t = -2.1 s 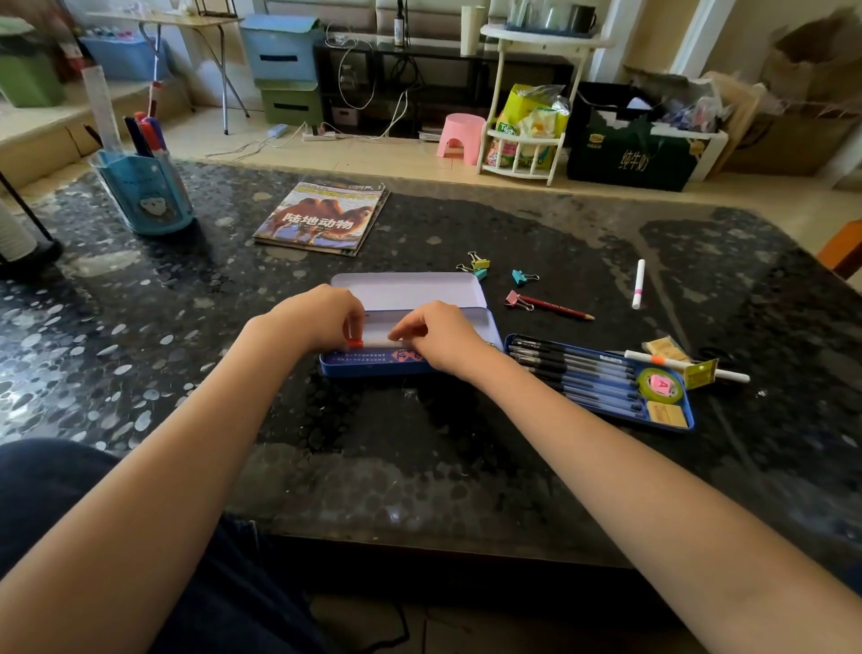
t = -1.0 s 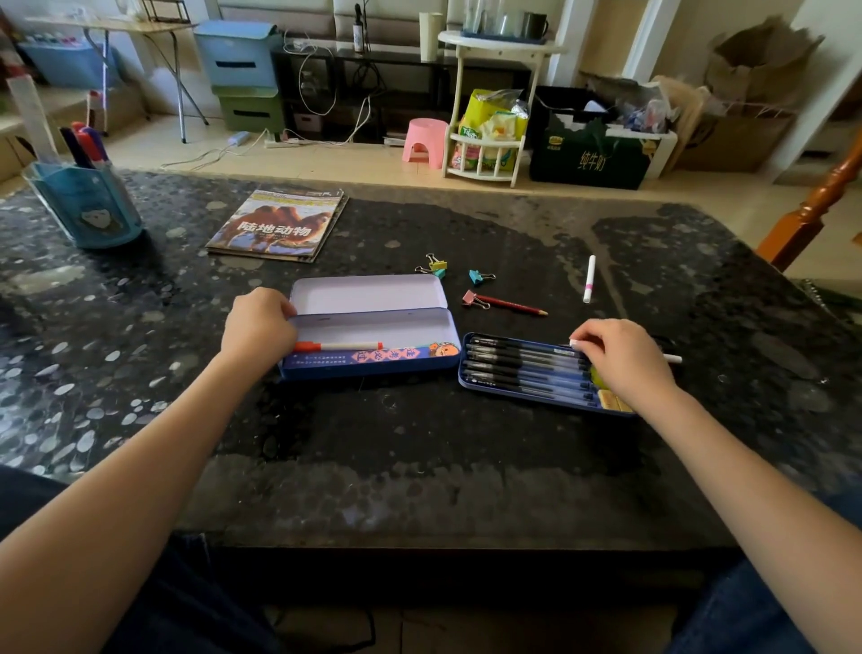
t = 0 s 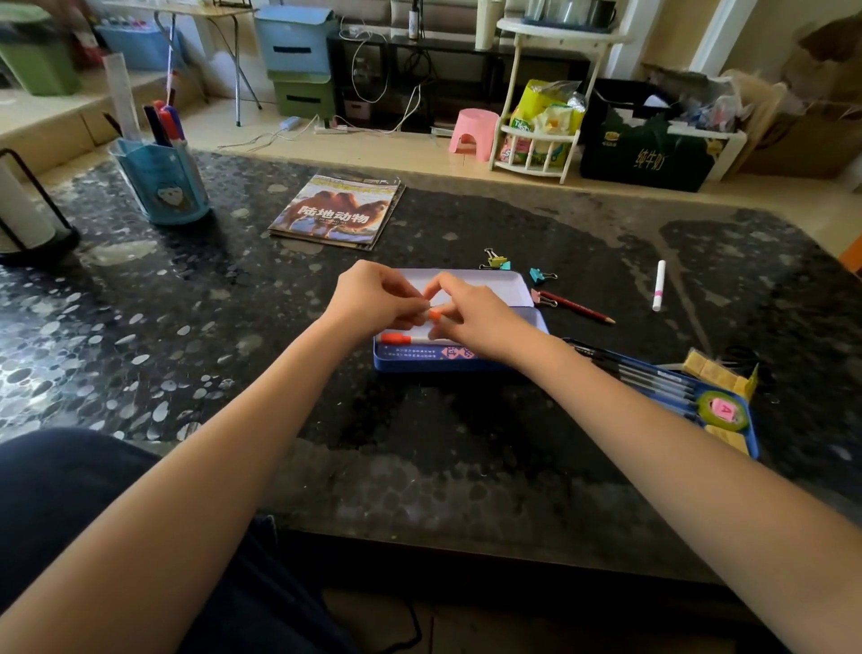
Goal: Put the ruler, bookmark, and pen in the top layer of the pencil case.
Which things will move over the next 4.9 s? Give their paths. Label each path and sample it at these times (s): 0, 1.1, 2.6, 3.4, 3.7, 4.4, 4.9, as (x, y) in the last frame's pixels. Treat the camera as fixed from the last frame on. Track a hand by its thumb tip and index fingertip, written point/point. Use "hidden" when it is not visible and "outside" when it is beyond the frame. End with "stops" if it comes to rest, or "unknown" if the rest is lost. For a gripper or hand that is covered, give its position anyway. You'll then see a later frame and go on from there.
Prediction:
white marker with orange band: (428, 314) (438, 332) stops
white marker with pink band: (659, 286) (659, 286) (488, 254) (438, 322) stops
red pencil: (576, 307) (576, 307) (576, 307) (576, 307) (576, 307) (566, 288) (610, 353)
left hand: (426, 308)/(423, 305) (377, 303)/(401, 312) (468, 282)/(463, 257) (405, 317)/(413, 318) (400, 310)/(414, 315) (400, 312)/(408, 323) (465, 332)/(486, 324)
right hand: (434, 326)/(426, 304) (495, 317)/(476, 311) (499, 284)/(490, 216) (481, 318)/(457, 312) (528, 291)/(508, 287) (595, 299)/(586, 294) (631, 361)/(617, 353)

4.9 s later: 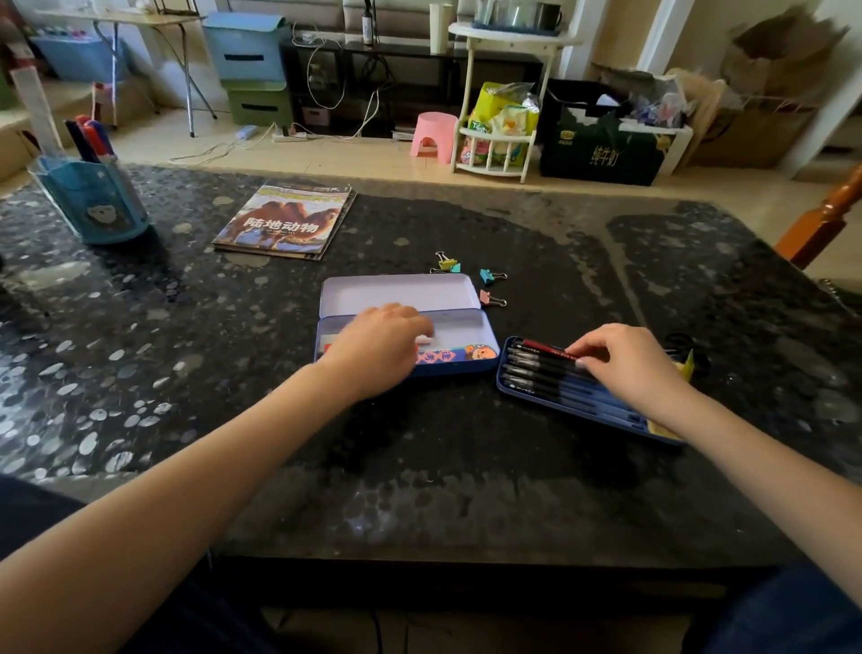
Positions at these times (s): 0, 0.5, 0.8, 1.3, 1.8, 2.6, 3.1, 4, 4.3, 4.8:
red pencil: (552, 351) (553, 351) (562, 338) (554, 351) (547, 348) (538, 352) (536, 350) (536, 351) (533, 351) (575, 368)
left hand: (412, 338)/(434, 328) (505, 408)/(529, 368) (505, 407)/(521, 377) (502, 402)/(519, 378) (489, 392)/(509, 367) (486, 393)/(509, 370) (487, 394)/(509, 371) (488, 394)/(510, 371) (485, 394)/(509, 372) (455, 373)/(482, 366)
right hand: (577, 356)/(565, 349) (580, 356)/(563, 345) (590, 347)/(575, 338) (581, 356)/(566, 350) (579, 348)/(561, 346) (591, 350)/(545, 341) (573, 350)/(538, 340) (547, 369)/(535, 353) (545, 367)/(529, 345) (541, 324)/(528, 309)

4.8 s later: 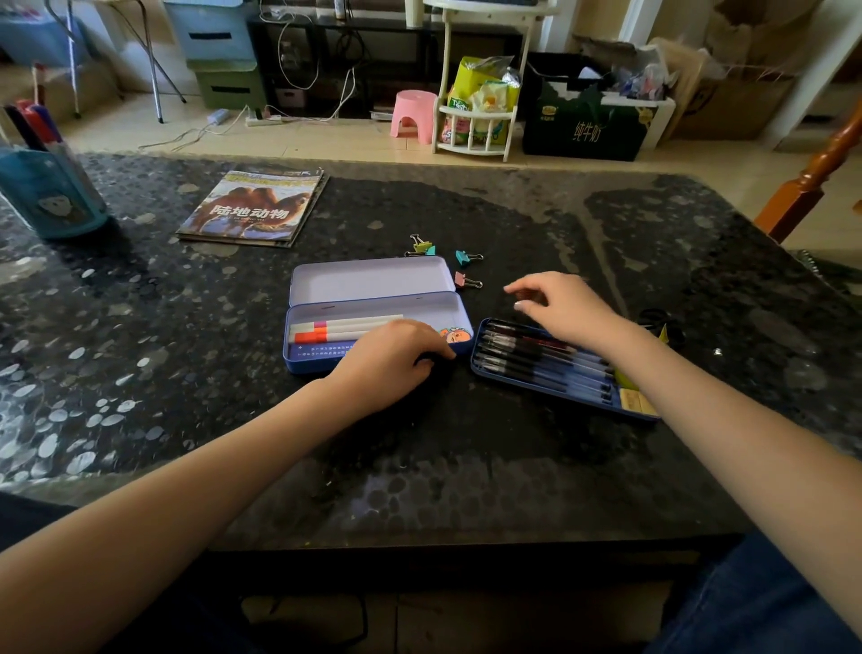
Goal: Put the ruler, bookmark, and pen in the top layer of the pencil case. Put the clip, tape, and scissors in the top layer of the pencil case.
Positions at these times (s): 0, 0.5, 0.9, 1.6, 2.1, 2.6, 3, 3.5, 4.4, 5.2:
pink binder clip: (463, 281) (446, 265) (415, 313) stops
teal binder clip: (463, 258) (463, 258) (463, 258) (452, 255) (398, 325) stops
teal binder clip: (430, 251) (430, 251) (430, 251) (430, 251) (430, 251) (434, 257) (437, 262) (435, 317) (441, 321) (441, 321)
yellow binder clip: (422, 245) (422, 245) (422, 245) (422, 245) (422, 245) (422, 245) (422, 245) (422, 245) (417, 241) (419, 322)
blue tin pencil case: (376, 314) (359, 309) (359, 320) (362, 316) (359, 317) (366, 320) stops
left hand: (428, 356)/(455, 349) (401, 337)/(433, 339) (399, 352)/(426, 360) (411, 354)/(418, 341) (407, 349)/(398, 348) (387, 340)/(394, 332) (404, 334)/(415, 314) (403, 333)/(406, 320) (381, 312)/(390, 308) (378, 310)/(395, 303)
right hand: (515, 303)/(502, 288) (444, 270)/(437, 259) (421, 316)/(414, 308) (454, 257)/(452, 244) (395, 326)/(386, 311) (433, 259)/(428, 249) (434, 264)/(434, 252) (438, 321)/(416, 316) (415, 244)/(410, 238) (427, 327)/(391, 303)

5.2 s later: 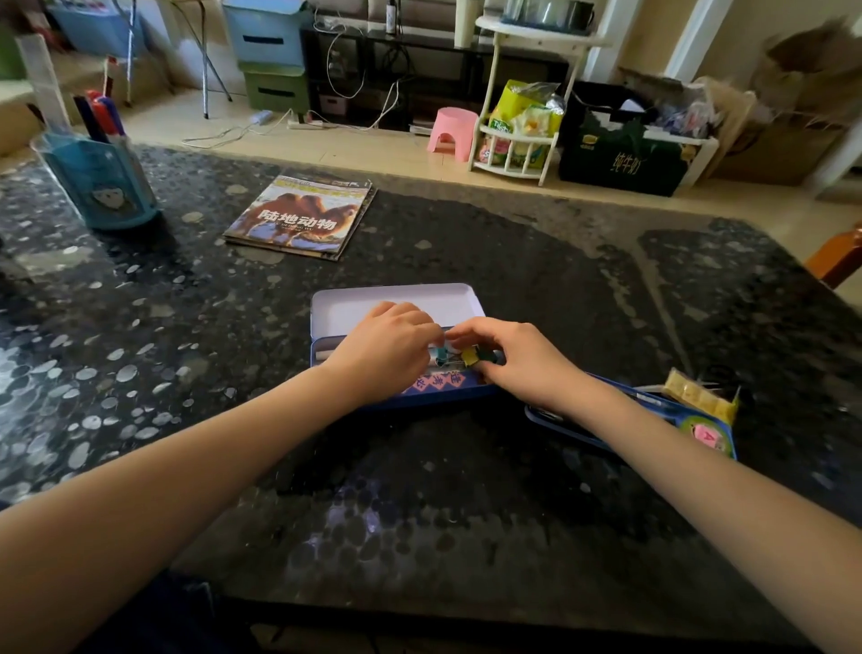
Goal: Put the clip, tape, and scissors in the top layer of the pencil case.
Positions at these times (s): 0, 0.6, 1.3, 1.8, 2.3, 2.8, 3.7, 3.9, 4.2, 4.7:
yellow pack of erasers: (700, 395) (675, 387) (686, 390) (562, 356) (413, 397) (358, 398) (353, 407) stops
black-handled scissors: (714, 384) (714, 384) (714, 384) (714, 384) (714, 384) (685, 388) (466, 325) (412, 369) (451, 374) (437, 355)
left hand: (431, 342)/(448, 335) (444, 363)/(480, 349) (477, 400)/(489, 379) (482, 356)/(478, 323) (424, 367)/(414, 366) (374, 378)/(355, 361) (362, 357)/(366, 351) (348, 355)/(356, 348) (362, 362)/(362, 355) (397, 368)/(391, 346)
right hand: (479, 364)/(444, 334) (668, 355)/(659, 347) (675, 394)/(665, 371) (557, 333)/(570, 324) (554, 326)/(552, 329) (691, 398)/(671, 373) (477, 323)/(481, 322) (427, 353)/(425, 353) (472, 341)/(460, 324) (476, 343)/(471, 320)

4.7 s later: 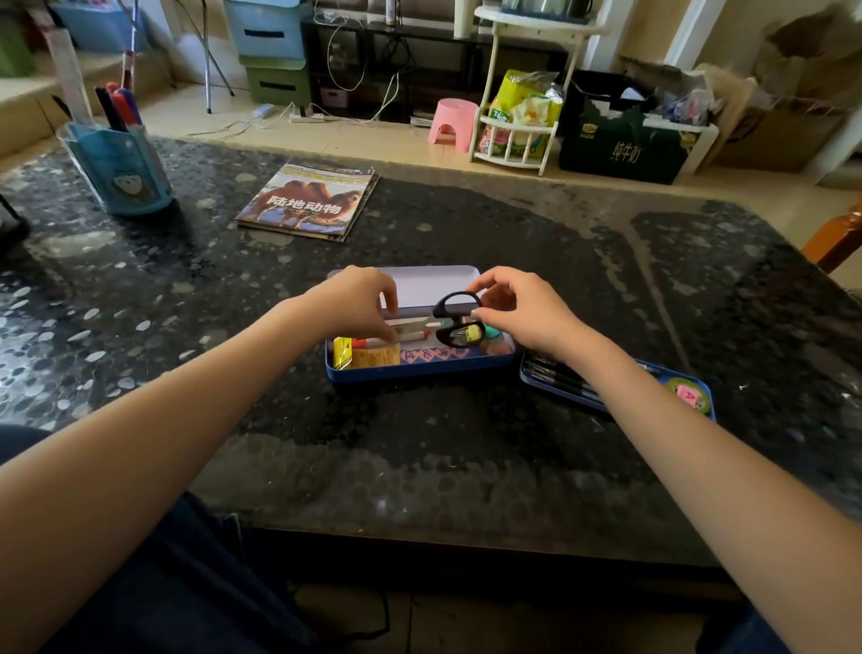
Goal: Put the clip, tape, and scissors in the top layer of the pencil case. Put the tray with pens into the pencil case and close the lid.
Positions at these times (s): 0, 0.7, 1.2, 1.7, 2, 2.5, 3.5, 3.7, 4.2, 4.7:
black-handled scissors: (436, 321) (406, 260) (412, 330) (402, 340) (401, 340) (407, 339) (416, 342) (415, 342) (399, 342) (386, 354)
blue tray with pens: (613, 386) (613, 386) (613, 386) (613, 386) (613, 386) (613, 386) (629, 389) (630, 385) (606, 374) (463, 323)
left hand: (400, 335)/(395, 316) (395, 249)/(387, 242) (385, 327)/(376, 318) (373, 334)/(378, 312) (366, 333)/(370, 318) (346, 349)/(343, 343) (395, 361)/(388, 321) (397, 359)/(397, 317) (388, 354)/(376, 324) (346, 333)/(342, 313)
right hand: (472, 312)/(468, 291) (431, 275)/(429, 270) (448, 346)/(447, 336) (440, 351)/(434, 342) (468, 347)/(459, 339) (557, 364)/(543, 343) (578, 404)/(568, 313) (582, 399)/(572, 305) (562, 395)/(548, 301) (433, 350)/(410, 265)

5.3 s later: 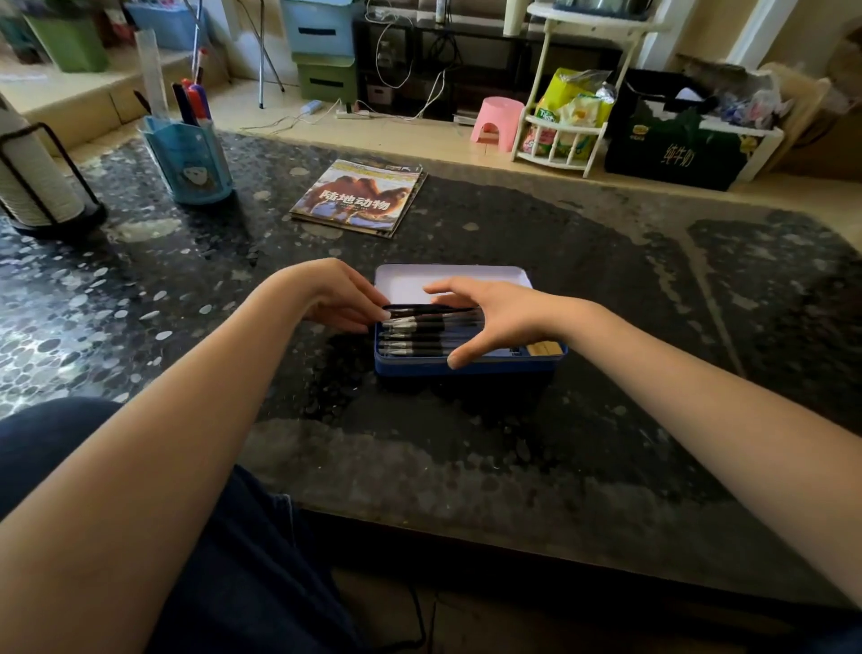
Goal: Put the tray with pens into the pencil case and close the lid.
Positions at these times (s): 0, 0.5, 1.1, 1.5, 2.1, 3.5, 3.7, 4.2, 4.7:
blue tray with pens: (469, 333) (468, 333) (526, 355) (561, 368) (566, 368) (548, 366) stops
blue tin pencil case: (465, 321) (465, 321) (523, 339) (558, 351) (562, 354) (551, 350) stops
left hand: (387, 319)/(391, 309) (380, 318)/(390, 309) (434, 322)/(442, 316) (472, 382)/(484, 327) (478, 394)/(488, 323) (474, 348)/(482, 339) (478, 352)/(481, 341) (484, 349)/(491, 334) (477, 335)/(485, 330)
right hand: (445, 361)/(425, 286) (464, 290)/(454, 255) (599, 333)/(580, 319) (619, 408)/(607, 332) (615, 376)/(611, 318) (575, 358)/(564, 343) (574, 357)/(564, 353) (575, 355)/(569, 353) (578, 349)/(569, 347)

